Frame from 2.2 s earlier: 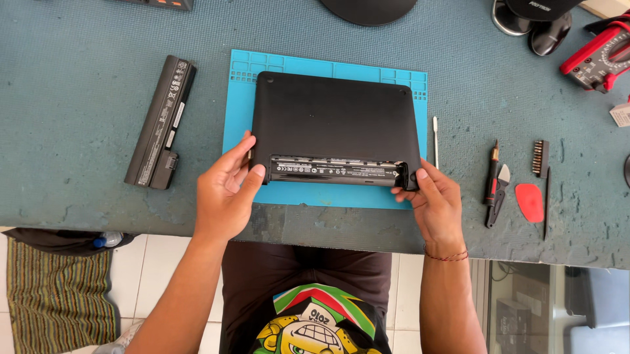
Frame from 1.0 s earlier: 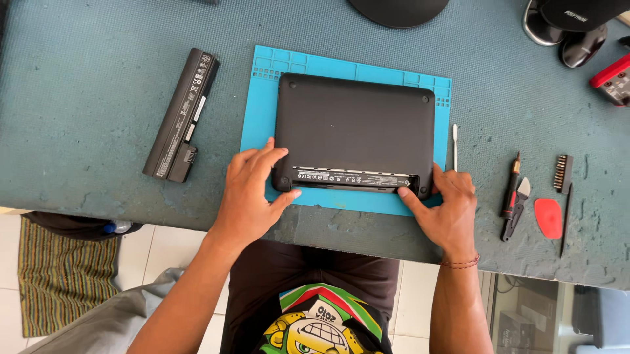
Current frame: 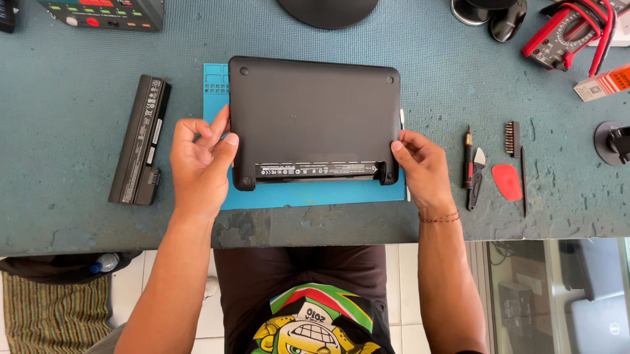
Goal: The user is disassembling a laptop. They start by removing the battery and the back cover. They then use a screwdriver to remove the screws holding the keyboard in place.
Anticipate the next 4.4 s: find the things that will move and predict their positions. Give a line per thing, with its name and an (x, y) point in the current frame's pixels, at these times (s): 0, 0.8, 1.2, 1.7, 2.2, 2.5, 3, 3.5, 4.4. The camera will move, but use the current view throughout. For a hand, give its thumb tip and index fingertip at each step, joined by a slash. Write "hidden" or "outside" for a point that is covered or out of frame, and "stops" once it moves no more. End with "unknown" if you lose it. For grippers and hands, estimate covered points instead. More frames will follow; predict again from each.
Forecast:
black HP mini laptop: (315, 123) (318, 127) (321, 120) (323, 124) (329, 133) (333, 137) (334, 122) (327, 160) (317, 159)
left hand: (231, 136)/(207, 138) (238, 137)/(215, 142) (238, 138)/(206, 142) (237, 139)/(204, 120) (256, 156)/(225, 117) (255, 156)/(242, 121) (249, 154)/(220, 108) (251, 178)/(254, 177) (303, 222)/(313, 204)
right hand: (393, 140)/(391, 137) (402, 149)/(397, 146) (393, 159)/(402, 143) (393, 158)/(405, 140) (396, 157)/(398, 141) (399, 152)/(398, 136) (394, 157)/(408, 135) (402, 166)/(405, 153) (375, 212)/(404, 164)

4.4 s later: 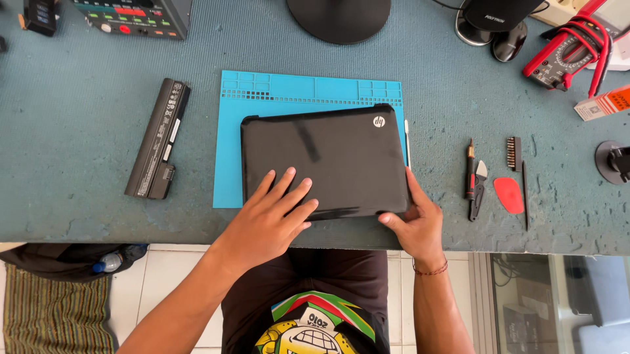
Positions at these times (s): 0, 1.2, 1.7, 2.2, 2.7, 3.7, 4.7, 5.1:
black HP mini laptop: (325, 163) (322, 163) (323, 128) (319, 129) (320, 129) (318, 128) (323, 137) (322, 133)
thin metal spudger: (409, 146) (409, 146) (409, 146) (409, 146) (409, 146) (411, 153) (407, 156) (441, 133)
left hand: (310, 221)/(320, 204) (295, 123)/(308, 122) (296, 8)/(305, 24) (228, 146)/(200, 122) (262, 175)/(243, 151) (240, 166)/(243, 143) (267, 171)/(248, 154) (327, 175)/(316, 152)
right hand: (380, 216)/(408, 171) (381, 216)/(397, 180) (380, 211)/(393, 177) (389, 168)/(406, 149) (406, 172)/(413, 161) (409, 167)/(418, 168) (413, 182)/(408, 177) (435, 142)/(438, 139)

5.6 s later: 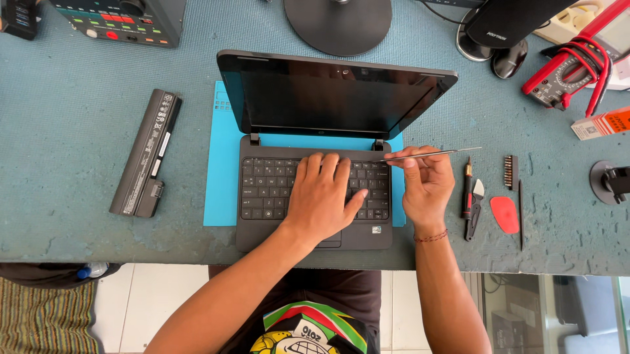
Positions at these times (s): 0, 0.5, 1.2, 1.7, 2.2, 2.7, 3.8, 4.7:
thin metal spudger: (431, 153) (414, 178) (423, 139) (416, 138) (432, 142) (419, 167) (418, 137) (446, 154)
left hand: (364, 192)/(345, 163) (370, 195)/(345, 164) (380, 194)/(360, 164) (393, 184)/(362, 167) (386, 185)/(362, 164) (376, 189)/(355, 170) (382, 185)/(359, 174) (373, 183)/(361, 170)
right hand: (410, 158)/(415, 154) (396, 174)/(400, 175) (412, 144)/(416, 142) (408, 142)/(410, 142) (411, 148)/(415, 148) (402, 166)/(406, 165) (402, 142)/(404, 141) (426, 156)/(433, 154)

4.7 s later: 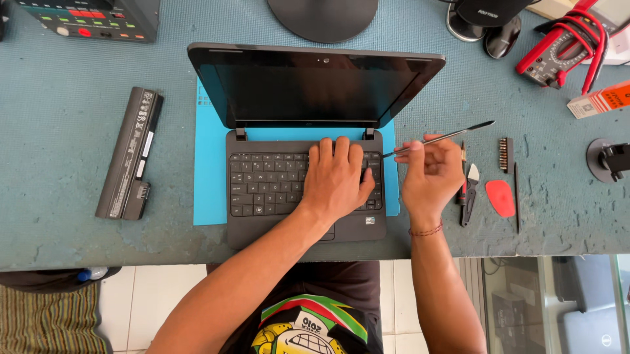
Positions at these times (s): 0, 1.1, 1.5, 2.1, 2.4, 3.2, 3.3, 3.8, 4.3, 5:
thin metal spudger: (437, 139) (400, 159) (441, 156) (441, 151) (443, 151) (436, 149) (437, 150) (439, 151) (439, 152) (432, 153)
left hand: (365, 172)/(351, 159) (364, 173)/(351, 158) (367, 174)/(352, 160) (366, 173)/(353, 159) (367, 173)/(354, 156) (383, 207)/(366, 170) (382, 208)/(366, 172) (388, 204)/(365, 172) (386, 220)/(367, 178) (384, 220)/(366, 173)
right hand: (417, 142)/(425, 140) (388, 156)/(391, 166) (425, 152)/(430, 154) (426, 149)/(431, 150) (422, 150)/(427, 150) (414, 148)/(418, 149) (415, 149)/(419, 149) (417, 148)/(420, 150) (416, 149)/(419, 149) (411, 147)/(416, 144)

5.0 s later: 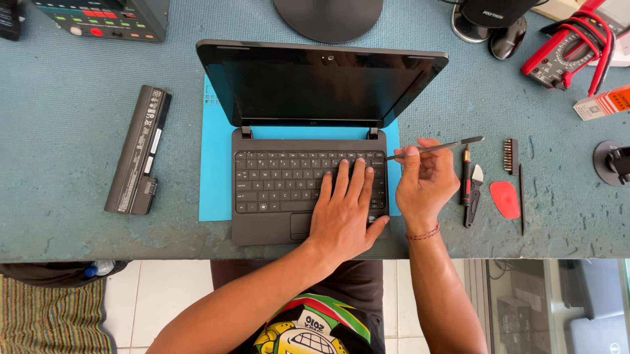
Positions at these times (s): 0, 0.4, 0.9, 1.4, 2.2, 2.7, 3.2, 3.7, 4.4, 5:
black HP mini laptop: (312, 141) (312, 141) (312, 141) (311, 146) (344, 261) (324, 251) (317, 222) (311, 211) (316, 212) (316, 213)
thin metal spudger: (434, 148) (442, 141) (421, 136) (425, 149) stops
left hand: (387, 219)/(369, 172) (384, 224)/(370, 172) (259, 164)/(224, 131) (259, 145)/(247, 140) (241, 169)/(248, 140) (254, 231)/(247, 224) (238, 241)/(255, 240) (224, 247)/(257, 245) (226, 251)/(263, 226) (227, 255)/(264, 225)
right hand: (415, 146)/(419, 144) (424, 139)/(423, 132) (419, 148)/(424, 142) (388, 140)/(384, 142) (430, 179)/(450, 148) (429, 218)/(424, 207) (405, 243)/(401, 237) (389, 250)/(386, 245) (391, 252)/(389, 243) (393, 256)/(389, 234)

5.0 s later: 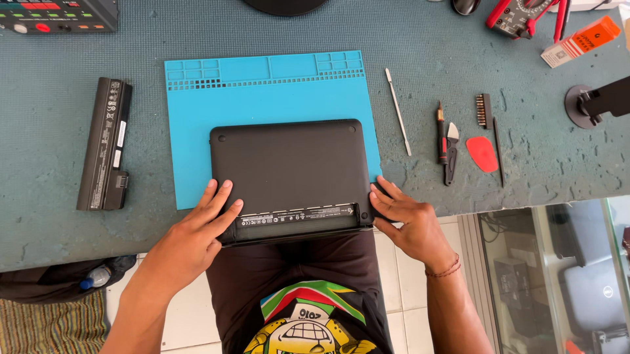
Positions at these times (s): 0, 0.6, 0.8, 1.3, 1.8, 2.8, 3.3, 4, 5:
black HP mini laptop: (291, 183) (288, 178) (288, 177) (284, 175) (294, 183) (329, 221) (293, 181) (298, 173) (309, 158)
left hand: (208, 238)/(242, 204) (275, 221)/(257, 173) (296, 209)/(265, 152) (294, 208)/(262, 152) (190, 191)/(214, 152) (170, 302)/(239, 209) (205, 215)/(217, 148) (303, 193)/(253, 140) (430, 219)/(438, 182)
right hand: (375, 219)/(368, 197) (338, 212)/(350, 168) (312, 205)/(328, 160) (281, 203)/(288, 126) (348, 181)/(379, 155) (400, 196)/(406, 170) (349, 162)/(377, 143) (338, 154)/(366, 152) (460, 166)/(461, 168)

